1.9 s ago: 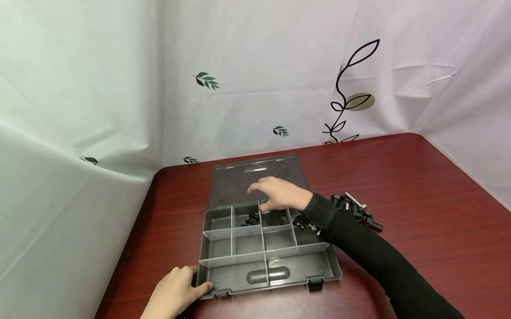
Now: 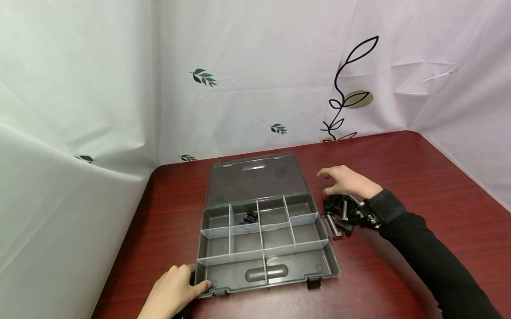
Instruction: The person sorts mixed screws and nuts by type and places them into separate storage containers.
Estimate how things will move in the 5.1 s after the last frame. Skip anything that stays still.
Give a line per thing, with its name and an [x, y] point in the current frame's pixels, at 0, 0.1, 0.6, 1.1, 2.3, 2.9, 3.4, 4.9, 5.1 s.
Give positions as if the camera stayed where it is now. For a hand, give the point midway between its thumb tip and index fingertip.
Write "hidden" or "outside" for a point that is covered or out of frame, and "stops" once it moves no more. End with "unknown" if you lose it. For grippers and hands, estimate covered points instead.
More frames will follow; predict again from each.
silver hex bolt: [352, 198] [352, 198] [352, 198] [352, 198] [350, 196] [350, 194] [346, 191] [310, 192] [306, 192]
right hand: [319, 185] [323, 185] [337, 190] [344, 194] [344, 200] [345, 199] [341, 194] [306, 195] [302, 196]

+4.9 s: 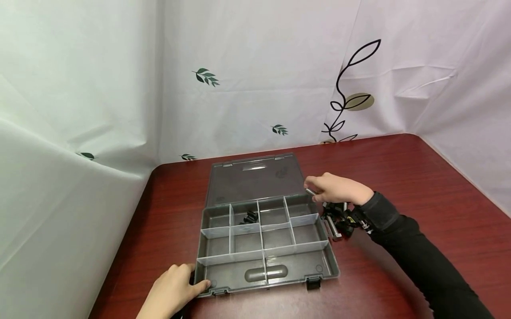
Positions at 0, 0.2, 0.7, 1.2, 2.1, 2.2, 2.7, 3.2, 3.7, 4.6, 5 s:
silver hex bolt: [311, 192] [307, 193] [297, 194] [285, 196] [266, 201] [264, 202] [247, 208] [235, 208] [216, 210] [209, 211] [219, 219]
right hand: [307, 195] [303, 196] [292, 198] [280, 200] [262, 205] [258, 206] [241, 213] [227, 213] [208, 215] [199, 217] [198, 209]

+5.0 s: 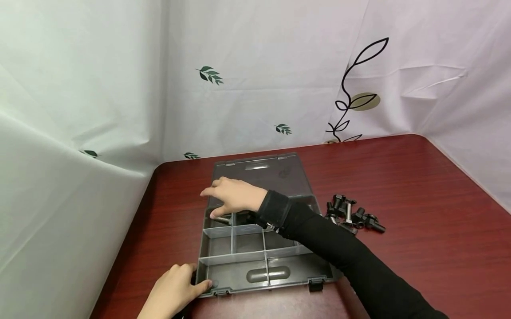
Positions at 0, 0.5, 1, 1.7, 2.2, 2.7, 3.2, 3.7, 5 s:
right hand: [200, 208] [211, 203] [236, 191] [270, 177] [291, 174] [312, 176] [324, 188] [332, 201] [329, 205]

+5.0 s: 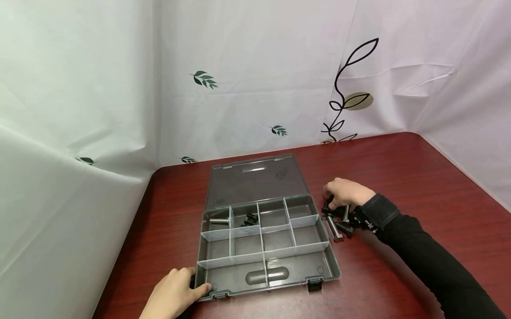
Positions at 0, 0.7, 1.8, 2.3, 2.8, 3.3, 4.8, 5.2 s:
black hex bolt: [329, 199] [332, 193] [320, 190] [304, 197] [296, 203] [285, 215] [273, 247] [273, 247]
right hand: [326, 205] [328, 200] [315, 198] [297, 205] [291, 213] [284, 220] [265, 220] [271, 215]

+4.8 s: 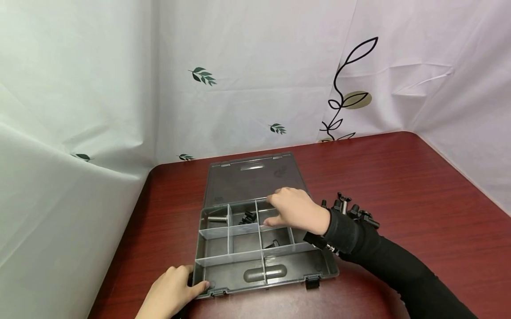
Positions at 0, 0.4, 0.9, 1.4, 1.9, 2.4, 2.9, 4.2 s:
right hand: [263, 218] [270, 214] [284, 207] [296, 200] [310, 192] [326, 188] [336, 195] [339, 198]

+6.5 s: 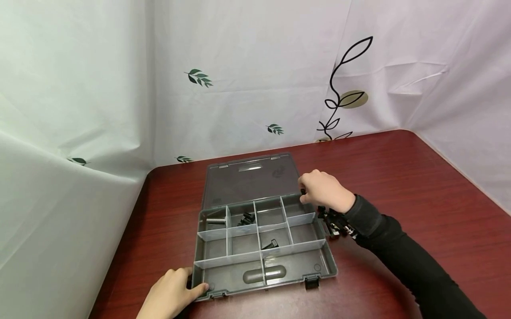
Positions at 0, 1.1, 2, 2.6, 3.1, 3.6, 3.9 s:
black wing nut: [303, 191] [279, 203] [252, 218] [239, 227] [240, 245] stops
right hand: [300, 198] [280, 207] [252, 221] [238, 235] [232, 227] [236, 226] [248, 215]

